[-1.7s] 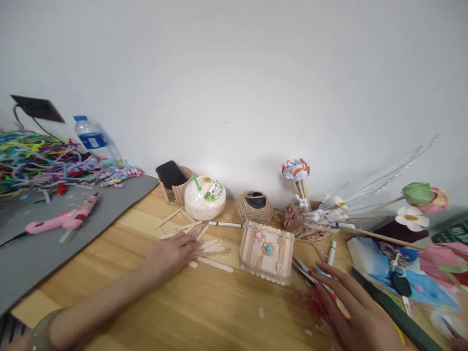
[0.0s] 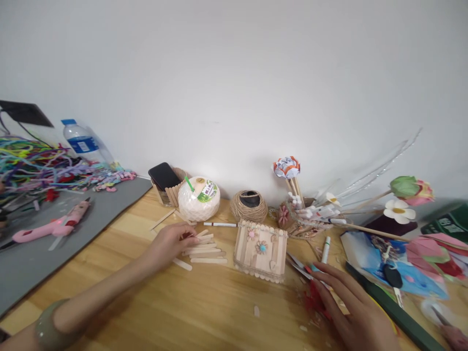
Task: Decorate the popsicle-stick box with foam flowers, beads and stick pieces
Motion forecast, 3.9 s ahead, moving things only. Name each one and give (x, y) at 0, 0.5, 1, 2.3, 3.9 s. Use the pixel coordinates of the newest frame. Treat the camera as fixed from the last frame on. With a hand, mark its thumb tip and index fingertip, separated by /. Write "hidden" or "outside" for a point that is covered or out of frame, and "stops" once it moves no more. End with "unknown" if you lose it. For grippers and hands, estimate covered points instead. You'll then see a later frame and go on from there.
red and yellow scissors: (311, 279) (311, 279) (311, 279) (311, 279) (451, 334)
wooden popsicle stick: hidden hidden hidden (260, 243) (293, 271)
left hand: (197, 236)/(197, 241) (196, 231)/(198, 233) (194, 238)/(196, 242) (268, 260)/(253, 254) (301, 269)/(283, 269)

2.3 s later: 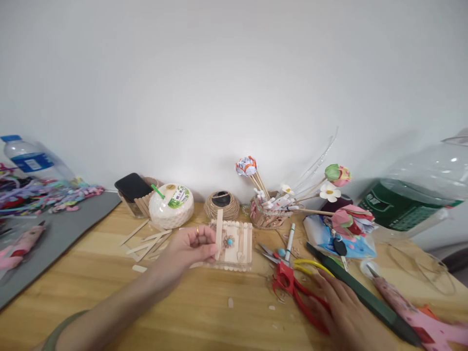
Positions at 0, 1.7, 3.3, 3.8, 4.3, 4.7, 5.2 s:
red and yellow scissors: (296, 277) (359, 277) hidden hidden (316, 338) (320, 294) (322, 294)
wooden popsicle stick: (219, 234) (245, 252) hidden (312, 301) outside outside (235, 320)
red paper scrap: (283, 279) (283, 279) (308, 292) stops
left hand: (223, 247)/(214, 245) (250, 249)/(238, 253) (307, 346)/(308, 307) (304, 307)/(300, 303) outside outside (242, 323)/(246, 296)

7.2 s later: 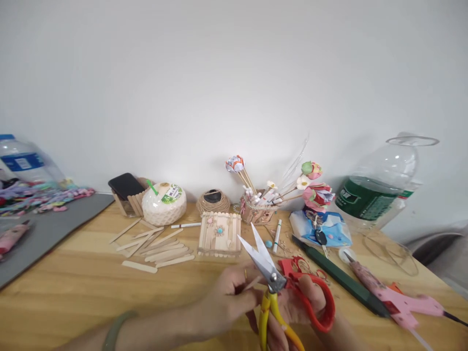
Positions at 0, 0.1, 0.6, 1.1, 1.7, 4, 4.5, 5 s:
red and yellow scissors: (279, 291) (277, 290) (352, 257) (337, 256) (330, 284) (154, 285) (163, 282) (169, 276)
wooden popsicle stick: (252, 284) (251, 284) (262, 289) hidden hidden hidden hidden hidden
left hand: (272, 292)/(279, 305) (276, 290)/(276, 305) (262, 286)/(259, 303) (250, 254)/(254, 267) (229, 324)/(247, 312) (168, 262)/(171, 267) (178, 264)/(177, 262) (176, 262)/(167, 272)
right hand: (296, 270)/(275, 334) (294, 266)/(278, 343) (396, 263)/(341, 293) (358, 266)/(305, 273) (305, 279)/(291, 282) (309, 347)/(287, 300) (280, 271)/(273, 272) (268, 255)/(267, 257)

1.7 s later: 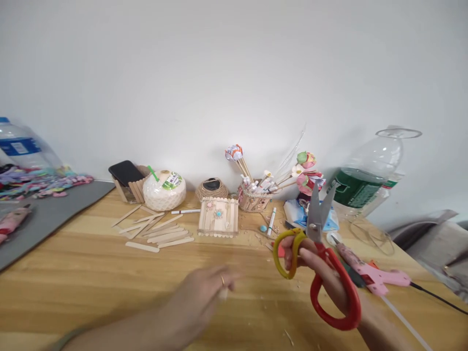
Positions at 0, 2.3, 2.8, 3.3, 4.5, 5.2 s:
red and yellow scissors: (317, 253) (159, 261) (167, 259) (172, 255) (166, 262) (169, 257)
left hand: (228, 288)/(244, 281) (172, 240)/(174, 247) (180, 243)/(179, 242) (179, 242)/(170, 251) (141, 252)/(145, 243) (142, 247)/(145, 246)
right hand: (295, 249)/(283, 254) (296, 309)/(279, 273) (274, 250)/(267, 251) (263, 237)/(262, 239) (233, 275)/(227, 283) (140, 302)/(169, 249)

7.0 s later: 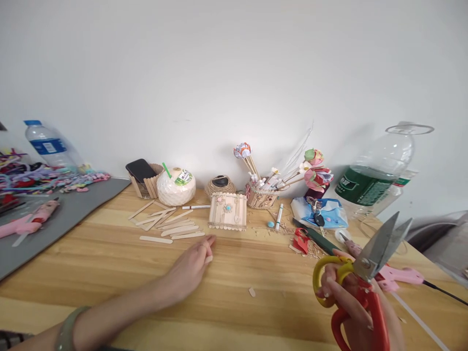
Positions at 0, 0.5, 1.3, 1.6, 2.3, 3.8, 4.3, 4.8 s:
red and yellow scissors: (361, 278) (380, 286) (320, 293) (328, 280) (273, 240) (278, 242) (270, 231) (270, 231)
bunch of paper flowers, markers and sticks: (296, 175) (296, 175) (296, 175) (296, 175) (296, 175) (296, 175) (292, 167) (288, 160)
white and orange paper flower: (242, 151) (242, 151) (242, 151) (242, 151) (242, 151) (242, 151) (242, 151) (276, 143)
left hand: (213, 257)/(211, 264) (252, 279)/(261, 250) (262, 283)/(255, 290) (254, 248)/(249, 252) (261, 241)/(255, 244) (252, 267)/(249, 264) (252, 184)/(248, 174) (274, 167)/(278, 161)
right hand: (324, 274)/(331, 278) (337, 281)/(343, 292) (315, 281)/(298, 270) (313, 273)/(310, 267) (254, 243)/(266, 224) (285, 245)/(280, 232) unknown

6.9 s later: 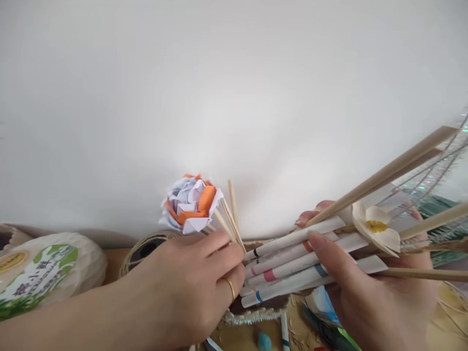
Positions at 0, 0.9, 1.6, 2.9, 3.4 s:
bunch of paper flowers, markers and sticks: (358, 239) (373, 230) (351, 208) (332, 198) (322, 201)
left hand: (233, 273)/(235, 274) (238, 324)/(249, 329) (228, 303)/(229, 314) unknown
right hand: (305, 228)/(326, 213) (303, 225)/(309, 222) (303, 214)/(337, 191) (300, 209)/(349, 173) (299, 212)/(340, 182)

